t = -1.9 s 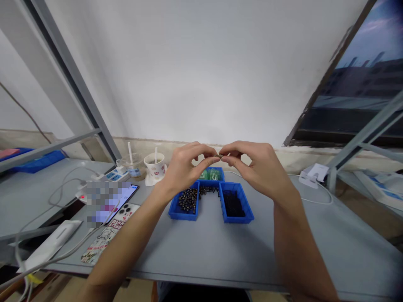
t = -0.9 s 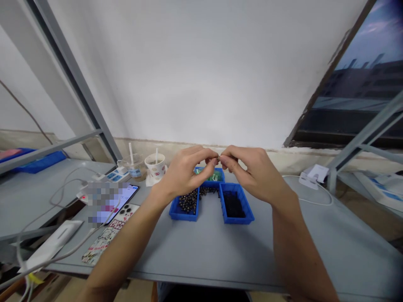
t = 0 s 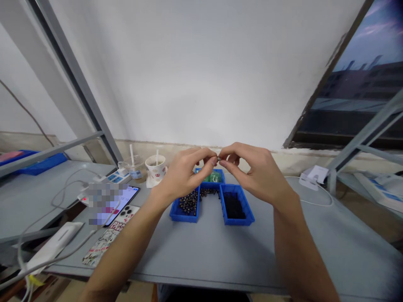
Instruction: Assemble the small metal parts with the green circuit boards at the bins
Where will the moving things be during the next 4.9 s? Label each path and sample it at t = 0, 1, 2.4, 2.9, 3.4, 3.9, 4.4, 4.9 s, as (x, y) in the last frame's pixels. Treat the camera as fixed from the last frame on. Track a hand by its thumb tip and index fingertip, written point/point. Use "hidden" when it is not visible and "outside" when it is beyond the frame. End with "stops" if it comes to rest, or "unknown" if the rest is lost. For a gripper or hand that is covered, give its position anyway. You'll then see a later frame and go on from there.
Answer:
left hand: (214, 160)/(216, 165) (192, 187)/(187, 190) (195, 183)/(200, 182) (195, 183)/(201, 181) (206, 168)/(210, 164) (212, 170)/(211, 175) stops
right hand: (224, 160)/(219, 162) (218, 183)/(218, 190) (223, 179)/(219, 181) (232, 174)/(228, 176) (216, 166)/(213, 169) (217, 167)/(213, 170) (218, 168)/(213, 170) (218, 166)/(215, 167)

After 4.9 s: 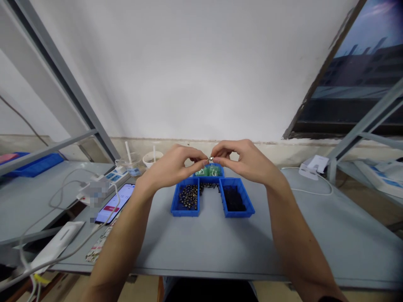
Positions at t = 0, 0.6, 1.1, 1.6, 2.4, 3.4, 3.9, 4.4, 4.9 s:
small metal part: (210, 159) (210, 156) (209, 155) (208, 155) (207, 151) stops
left hand: (209, 162)/(208, 168) (208, 160)/(209, 167) (205, 159)/(206, 167) (205, 158)/(207, 166) (202, 154)/(205, 161) stops
right hand: (215, 159)/(213, 161) (214, 158)/(209, 158) (214, 157)/(210, 161) (211, 153)/(211, 162) (213, 151)/(209, 152) (212, 153)/(210, 156) (210, 151)/(213, 163) (213, 150)/(209, 152) (209, 152)/(210, 160)

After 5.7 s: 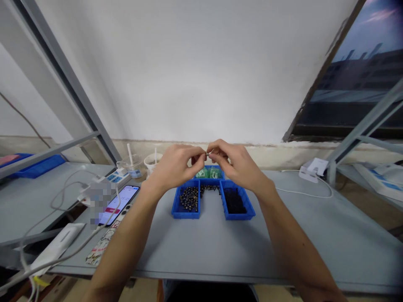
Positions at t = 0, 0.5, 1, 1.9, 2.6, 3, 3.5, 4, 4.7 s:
left hand: (203, 157)/(202, 167) (205, 159)/(201, 170) (203, 156)/(201, 166) (204, 158)/(201, 169) (197, 177)/(195, 182) (186, 181)/(189, 174) (192, 181)/(199, 175) (194, 181)/(199, 176) (206, 176)/(208, 176)
right hand: (211, 154)/(207, 154) (210, 153)/(215, 163) (210, 151)/(208, 156) (208, 152)/(213, 161) (208, 172)/(213, 178) (212, 196)/(203, 194) (210, 199)/(202, 199) (210, 202)/(208, 203) (213, 177)/(211, 175)

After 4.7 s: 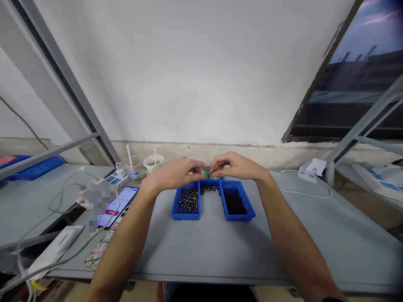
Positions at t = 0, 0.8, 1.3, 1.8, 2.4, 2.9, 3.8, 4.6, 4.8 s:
small metal part: (211, 174) (209, 159) (207, 156) (208, 157) (207, 157) (207, 155) (206, 155) hidden hidden
left hand: (206, 177)/(208, 177) (207, 162)/(209, 166) (203, 158)/(207, 163) (205, 161)/(205, 169) (204, 160)/(203, 168) (202, 159)/(204, 166) (204, 160)/(204, 167) (185, 183)/(182, 188) (180, 186)/(185, 183)
right hand: (213, 178)/(211, 176) (212, 161)/(211, 160) (210, 156)/(209, 161) (209, 153)/(220, 171) (210, 156)/(211, 163) (210, 152)/(209, 158) (208, 157)/(209, 166) (209, 180)/(212, 184) (212, 191)/(205, 191)

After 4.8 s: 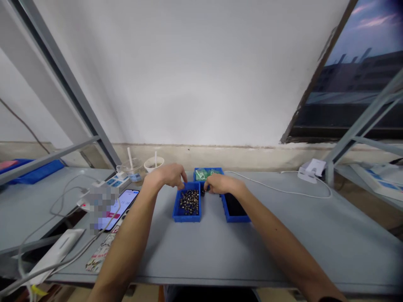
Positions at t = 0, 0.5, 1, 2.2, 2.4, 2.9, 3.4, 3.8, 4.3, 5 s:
small metal part: hidden hidden hidden (206, 173) (204, 169) (206, 162) (203, 162) (203, 160) (203, 159) (199, 160)
left hand: (181, 188)/(186, 185) (193, 187)/(203, 179) (197, 188)/(203, 178) (204, 175)/(205, 183) (203, 170)/(200, 179) (203, 164)/(203, 174) (202, 164)/(201, 171) (202, 163)/(202, 171) (202, 161)/(200, 169) (199, 163)/(197, 173)
right hand: (212, 192)/(206, 193) (211, 197)/(204, 197) (203, 201)/(204, 197) (208, 180)/(215, 182) (208, 174)/(214, 177) (208, 163)/(208, 166) (207, 163)/(206, 168) (205, 161)/(207, 170) (207, 159)/(206, 165) (202, 164)/(203, 169)

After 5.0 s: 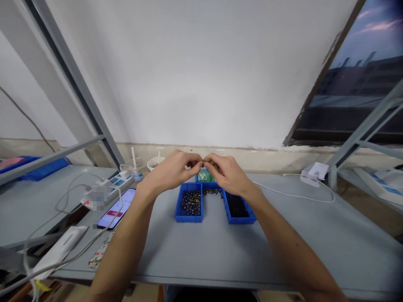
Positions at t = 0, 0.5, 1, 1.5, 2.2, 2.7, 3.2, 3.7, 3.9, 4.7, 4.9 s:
small metal part: hidden hidden hidden hidden hidden hidden hidden (208, 170) (207, 166) (208, 159) (208, 157)
left hand: (202, 164)/(200, 174) (197, 175)/(192, 182) (191, 184)/(189, 187) (196, 183)/(200, 181) (198, 183)/(200, 183) (199, 183)/(201, 182) (200, 177)/(205, 174) (205, 172)/(201, 179) (204, 168)/(203, 175) (207, 163)/(204, 173) (206, 162)/(204, 171)
right hand: (206, 164)/(206, 169) (209, 181)/(212, 186) unknown

